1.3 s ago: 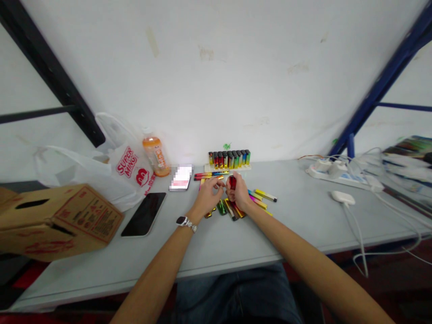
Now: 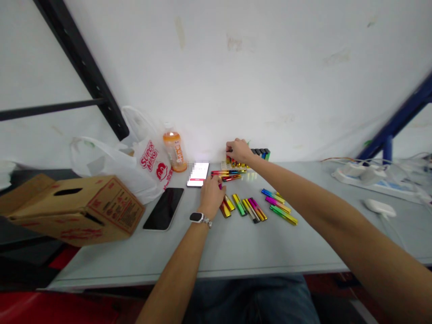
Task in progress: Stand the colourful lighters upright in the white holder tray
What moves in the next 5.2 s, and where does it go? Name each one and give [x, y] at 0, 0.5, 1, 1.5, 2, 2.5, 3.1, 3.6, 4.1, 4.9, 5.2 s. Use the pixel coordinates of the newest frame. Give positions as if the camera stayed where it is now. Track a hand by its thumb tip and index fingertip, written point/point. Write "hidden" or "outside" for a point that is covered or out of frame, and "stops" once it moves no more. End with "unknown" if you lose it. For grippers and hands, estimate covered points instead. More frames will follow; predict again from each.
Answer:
magenta and gold lighter: [220, 183] [221, 182] [230, 178] [252, 178] [263, 179] [260, 180] [259, 179] [258, 179] [245, 160] stops
left hand: [223, 187]/[222, 183] [220, 187]/[220, 185] [235, 179]/[236, 176] [250, 181]/[249, 178] [245, 179]/[244, 186] [247, 181]/[246, 188] [248, 182]/[246, 190] stops
right hand: [228, 153]/[228, 153] [228, 153]/[228, 152] [233, 173]/[234, 176] [251, 169]/[247, 191] [261, 166]/[259, 185] [262, 166]/[256, 186] unknown

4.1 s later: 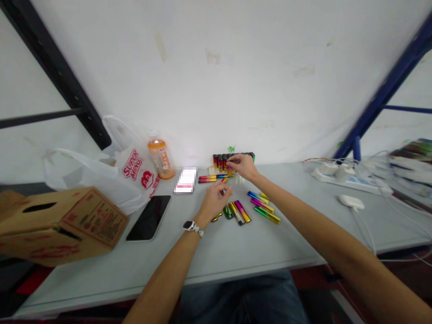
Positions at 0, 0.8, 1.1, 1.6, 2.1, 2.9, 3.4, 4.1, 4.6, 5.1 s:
red and gold lighter: hidden hidden hidden [220, 186] [230, 172] [240, 182] [242, 184] [236, 185] [241, 184] [242, 184]
left hand: [232, 188]/[231, 196] [232, 189]/[231, 198] [232, 189]/[231, 197] [210, 180]/[213, 187] [215, 182]/[215, 189] [224, 186]/[224, 193] stops
right hand: [228, 163]/[227, 164] [228, 162]/[227, 163] [231, 165]/[228, 159] [228, 188]/[221, 184] [225, 176]/[226, 177] [234, 175]/[233, 188] [244, 171]/[240, 189] [235, 172]/[231, 183] [231, 177]/[233, 189] [234, 180]/[235, 190]

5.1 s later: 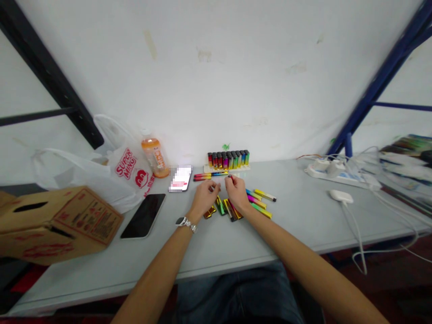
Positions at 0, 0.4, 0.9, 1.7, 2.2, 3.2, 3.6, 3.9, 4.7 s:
red and gold lighter: [234, 181] [228, 177] [219, 163] stops
blue and gold lighter: [216, 175] [216, 175] [216, 175] [216, 175] [214, 175] [229, 181] stops
right hand: [226, 177]/[228, 187] [221, 176]/[221, 174] [220, 162]/[218, 161] [220, 161]/[218, 159] [221, 180]/[220, 175] [229, 171]/[227, 185] [228, 173]/[226, 185] [232, 168]/[226, 186] [228, 174]/[225, 186]

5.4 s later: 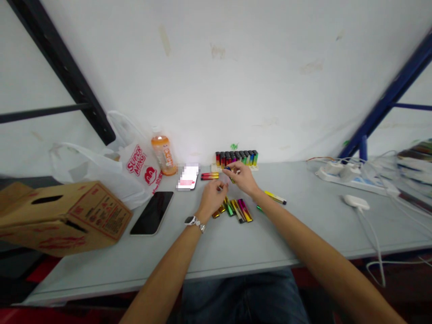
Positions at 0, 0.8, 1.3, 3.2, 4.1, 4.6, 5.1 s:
blue and gold lighter: [229, 169] [212, 158] stops
red and gold lighter: [209, 178] [209, 178] [209, 178] [239, 181] [238, 183] [235, 180] [221, 169]
right hand: [224, 170]/[226, 170] [213, 155]/[211, 155] [213, 164]/[210, 158] [241, 170]/[238, 186] [239, 175]/[237, 187] [235, 169]/[229, 180] [218, 165]/[218, 165]

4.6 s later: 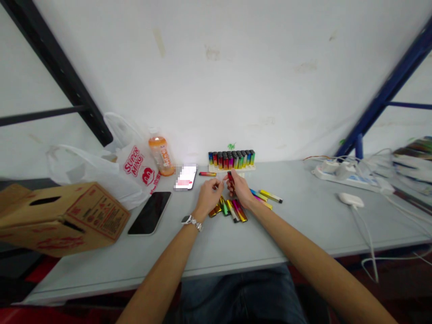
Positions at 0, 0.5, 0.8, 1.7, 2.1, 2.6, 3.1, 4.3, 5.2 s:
red and gold lighter: [231, 180] [218, 169] [212, 160] stops
red and gold lighter: [208, 174] [208, 174] [208, 174] [208, 174] [206, 173] [215, 179] hidden [214, 184] [214, 172]
left hand: [222, 183]/[224, 189] [221, 184]/[222, 189] [221, 186]/[222, 190] [219, 186]/[221, 190] [212, 185]/[215, 189] [218, 176]/[216, 177] unknown
right hand: [231, 169]/[226, 180] [214, 165]/[215, 165] [212, 158]/[209, 157] [207, 162]/[206, 157] [206, 177]/[210, 173] [216, 184]/[218, 186] [227, 183]/[227, 187] [225, 188]/[224, 194] [218, 179]/[224, 185]

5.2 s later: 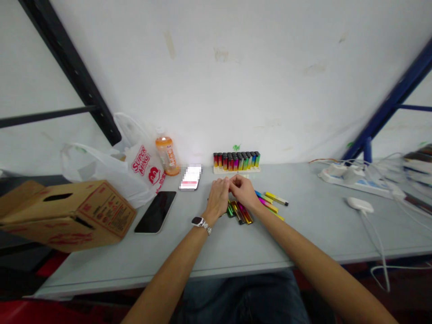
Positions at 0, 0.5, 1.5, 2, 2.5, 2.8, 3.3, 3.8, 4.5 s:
red and gold lighter: [219, 173] [218, 167] [220, 161] stops
bunch of gold, green and pink lighters: [238, 212] [238, 212] [238, 212] [230, 207] [233, 190] [229, 184] [224, 184] [226, 185] [229, 187]
bunch of blue, pink and green lighters: [271, 202] [271, 202] [271, 202] [286, 200] [263, 184] [252, 178] [249, 183] [246, 189] [251, 177]
left hand: [226, 179]/[230, 189] [212, 174]/[213, 173] [229, 186]/[225, 186] [267, 228]/[248, 199] [252, 201]/[247, 186] [246, 192]/[241, 179] [227, 190]/[227, 185] [232, 193]/[232, 181] [228, 193]/[234, 184]
right hand: [224, 179]/[229, 186] [220, 165]/[220, 164] [221, 163]/[221, 150] [260, 203]/[262, 186] [247, 186]/[246, 181] [242, 179]/[241, 173] [231, 184]/[238, 182] [229, 179]/[238, 185] [234, 194]/[243, 196]

